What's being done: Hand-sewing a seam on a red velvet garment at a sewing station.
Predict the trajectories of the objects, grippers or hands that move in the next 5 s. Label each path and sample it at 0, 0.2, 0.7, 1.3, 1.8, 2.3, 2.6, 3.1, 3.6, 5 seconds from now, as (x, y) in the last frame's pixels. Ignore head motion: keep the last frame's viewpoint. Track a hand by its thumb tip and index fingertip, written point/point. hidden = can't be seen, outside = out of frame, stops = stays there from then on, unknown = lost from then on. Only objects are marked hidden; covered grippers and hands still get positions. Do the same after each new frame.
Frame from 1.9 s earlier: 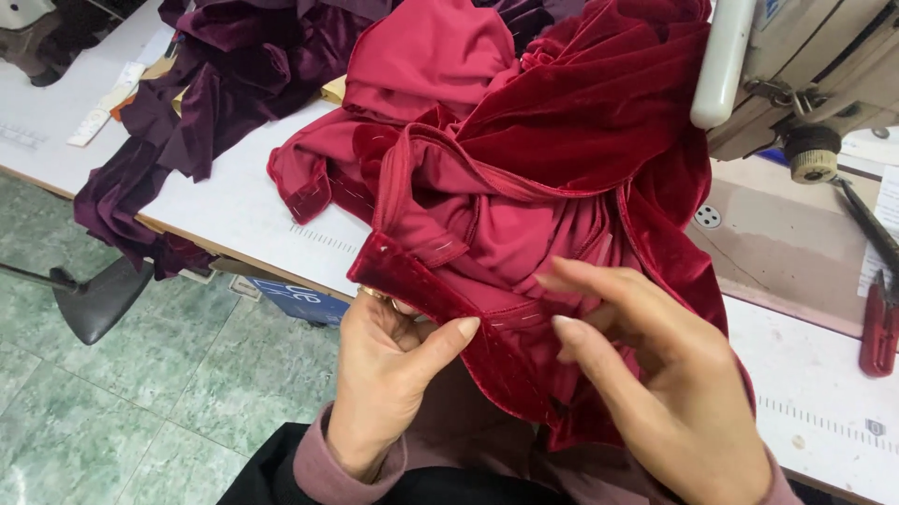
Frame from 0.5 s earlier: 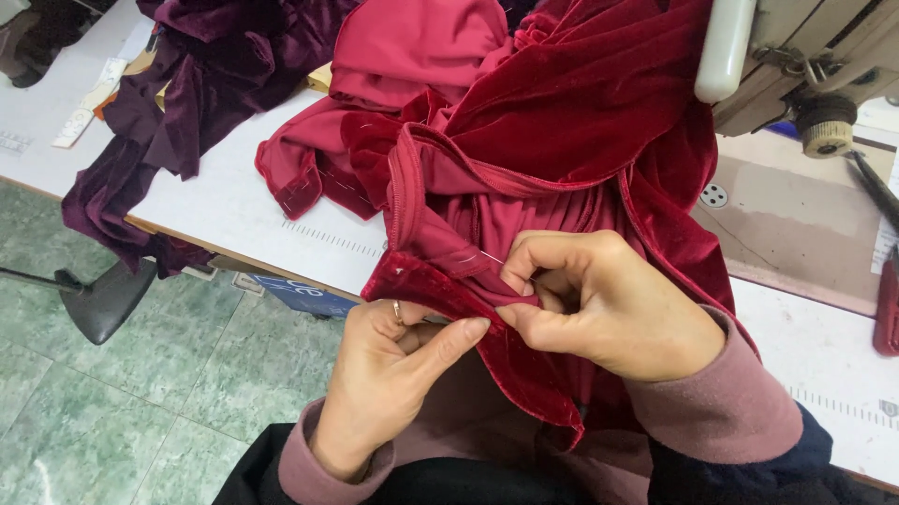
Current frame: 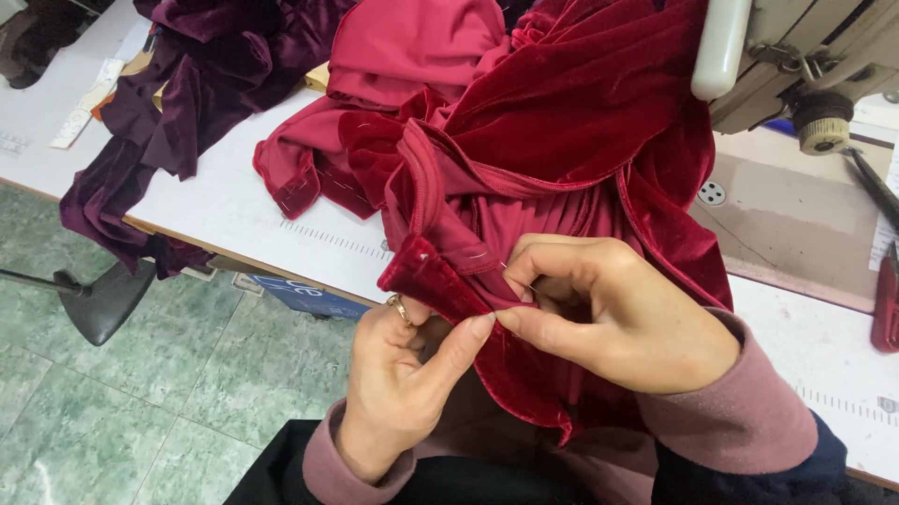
sewing needle with thread: (517, 276) (505, 258) (511, 268) (579, 215) (543, 273) (509, 327) stops
left hand: (487, 320)/(475, 337) (484, 320)/(470, 337) (489, 319)/(485, 328) (481, 318)/(459, 336) (474, 313)/(471, 294) (476, 316)/(437, 298) (474, 315)/(443, 283) (475, 319)/(437, 291) (483, 323)/(463, 312) (484, 321)/(468, 316)
right hand: (501, 318)/(523, 323) (514, 311)/(513, 322) (502, 325)/(527, 325) (575, 267)/(541, 256) (592, 330)/(602, 308) (526, 352)/(520, 353) (527, 352)/(517, 359) (523, 351)/(516, 361) (520, 353)/(518, 372) (523, 351)/(515, 365)

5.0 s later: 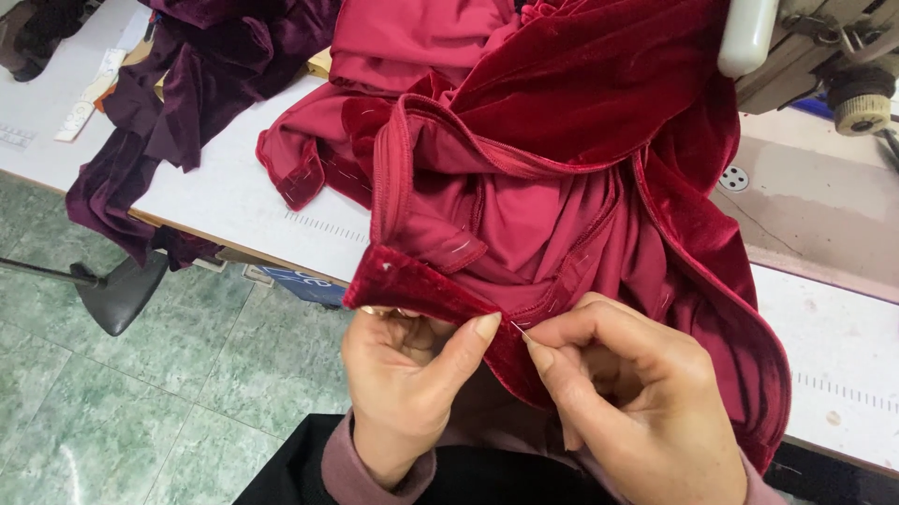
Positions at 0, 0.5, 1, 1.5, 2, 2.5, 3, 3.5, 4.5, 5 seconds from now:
red velvet garment: (530, 191) (531, 190) (533, 190) (533, 190) (534, 191) (533, 189) (533, 190) (539, 195) (526, 227) (525, 246)
sewing needle with thread: (520, 330) (519, 332) (518, 334) (517, 335) (519, 340) (516, 336) (525, 341) (503, 320) hidden hidden
left hand: (493, 318)/(475, 312) (491, 320)/(453, 300) (487, 321)/(431, 310) (489, 317)/(452, 259) (493, 323)/(447, 290) (493, 322)/(440, 302) (496, 326)/(456, 259) (506, 324)/(451, 238) (457, 331)/(394, 300) (445, 327)/(389, 293)
right hand: (533, 349)/(525, 363) (530, 348)/(528, 357) (531, 352)/(528, 356) (528, 352)/(530, 355) (530, 356)/(533, 356) (527, 349)/(529, 352) (537, 346)/(543, 361) (536, 340)/(544, 343) (808, 351)/(816, 385) outside

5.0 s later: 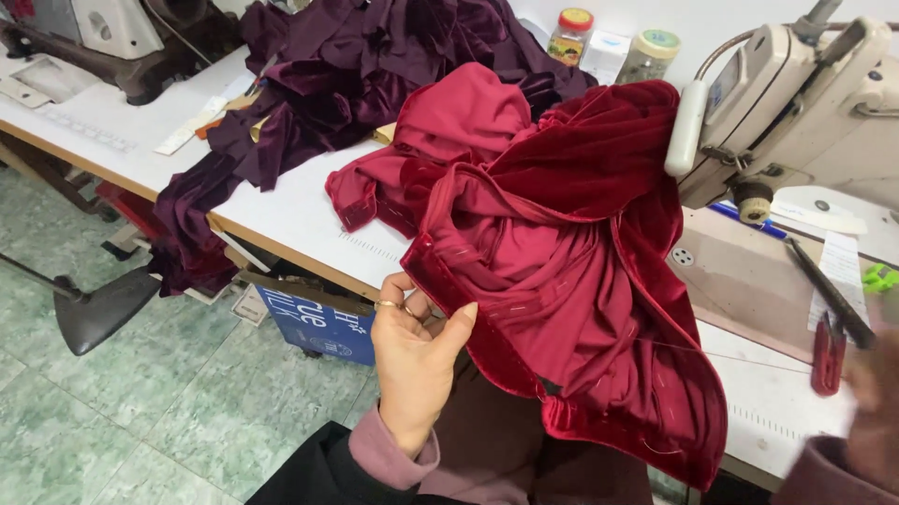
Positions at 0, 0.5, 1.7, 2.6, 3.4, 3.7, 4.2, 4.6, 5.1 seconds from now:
red velvet garment: (534, 255) (533, 243) (536, 227) stops
sewing needle with thread: hidden hidden (518, 265) hidden (563, 277) (568, 299) (575, 252) (559, 272) (537, 298)
left hand: (472, 307)/(434, 279) (455, 293)/(419, 256) (494, 317)/(475, 304) (508, 310)/(501, 303) (508, 299)/(496, 289) (512, 300)/(501, 298) (505, 304)/(495, 301) (501, 301)/(490, 284) (500, 308)/(485, 304)
right hand: outside (883, 299)/(854, 325) (528, 296)/(505, 283) (510, 307)/(526, 307) (537, 304)/(526, 299) (522, 308)/(530, 311) (566, 278)/(538, 261) (583, 300)/(578, 289) (549, 314)/(547, 311)

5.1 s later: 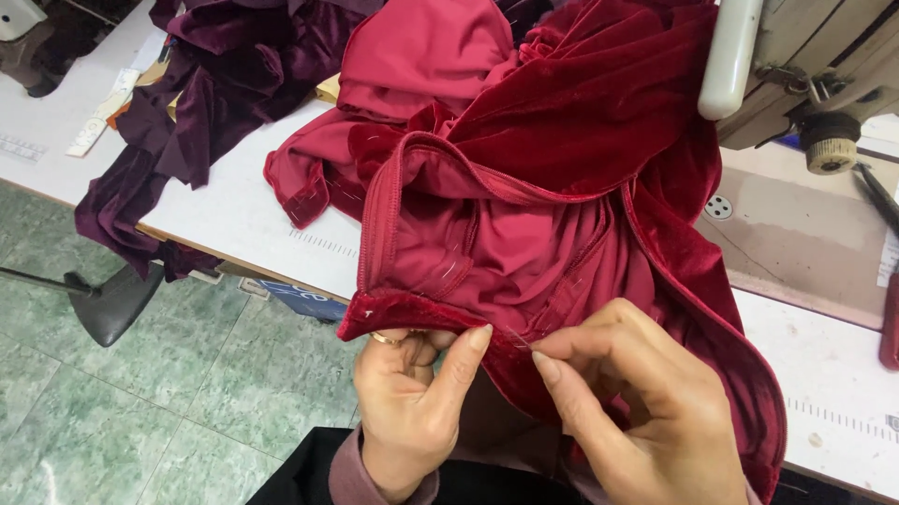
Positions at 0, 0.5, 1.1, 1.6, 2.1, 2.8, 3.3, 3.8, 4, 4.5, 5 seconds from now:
sewing needle with thread: (521, 341) (515, 350) (514, 351) (511, 350) (513, 355) (517, 357) (516, 356) (512, 356) (509, 354) (519, 347) (489, 336)
left hand: (480, 336)/(461, 332) (478, 339)/(453, 334) (479, 340)/(455, 339) (478, 343)/(454, 335) (481, 340)/(464, 319) (483, 341)/(472, 312) (487, 342)/(476, 318) (490, 346)/(477, 324) (491, 348)/(473, 321) (484, 336)/(461, 319) (494, 344)/(461, 312)
right hand: (538, 363)/(536, 360) (532, 372)/(531, 381) (530, 373)/(530, 381) (527, 371)/(524, 381) (529, 374)/(527, 382) (534, 376)/(528, 382) (533, 372)/(528, 378) (525, 363)/(525, 374) (522, 362)/(526, 372) (534, 354)/(541, 367) (507, 338)/(504, 336)

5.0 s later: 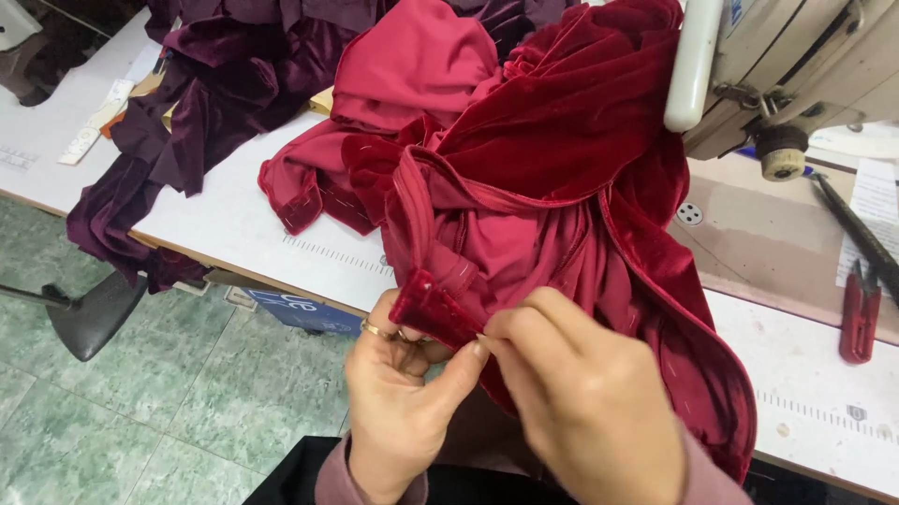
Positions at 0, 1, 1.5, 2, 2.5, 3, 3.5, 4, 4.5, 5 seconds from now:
sewing needle with thread: (479, 335) hidden hidden (484, 335) (508, 254) hidden hidden hidden (551, 257) (584, 314)
left hand: (484, 344)/(453, 315) (423, 307)/(381, 303) (449, 330)/(406, 317) (458, 332)/(426, 330) (460, 338)/(435, 322) (466, 346)/(464, 351) (474, 347)/(475, 352) (479, 351)/(456, 322) (463, 331)/(452, 315) (460, 332)/(446, 318)
right hand: (496, 336)/(493, 335) (831, 275)/(819, 275) (592, 331)/(592, 326) (500, 357)/(495, 364) (528, 301)/(488, 296) (474, 333)/(468, 332) (474, 340)/(476, 345) (482, 336)/(517, 342) (552, 295)/(519, 273) (573, 333)/(603, 232)

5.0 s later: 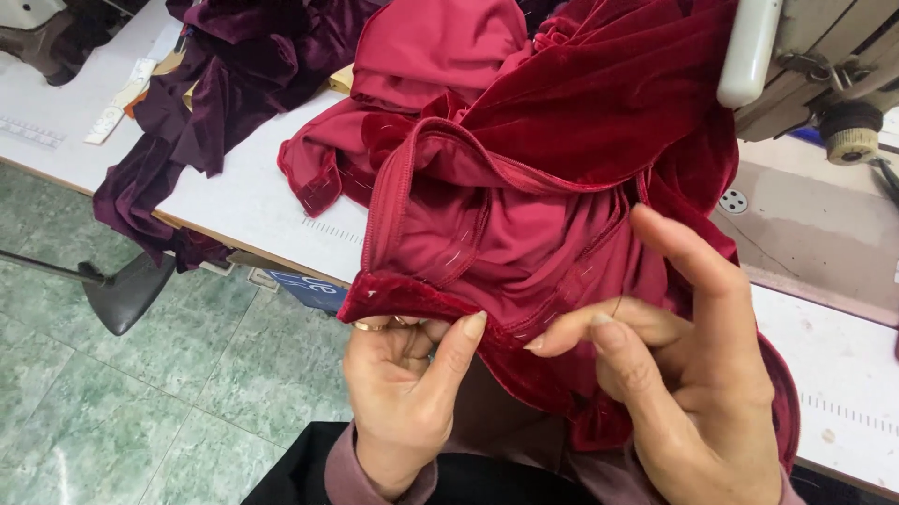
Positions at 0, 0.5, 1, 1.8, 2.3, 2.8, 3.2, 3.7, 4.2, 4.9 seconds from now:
sewing needle with thread: (615, 309) (514, 335) (507, 336) (508, 339) stops
left hand: (478, 322)/(463, 307) (474, 323)/(450, 304) (475, 325)/(455, 313) (476, 332)/(454, 329) (478, 330)/(462, 337) (477, 330)/(463, 336) (476, 329)/(449, 319) (476, 331)/(443, 304) (480, 329)/(465, 317) (483, 329)/(459, 303)
right hand: (603, 329)/(641, 218) (523, 365)/(528, 353) (522, 360)/(520, 362) (521, 360)/(517, 366) (524, 362)/(522, 365) (522, 361)/(518, 367) (524, 361)/(519, 367) (518, 357)/(518, 363) (522, 361)/(519, 364) (529, 355)/(523, 362)

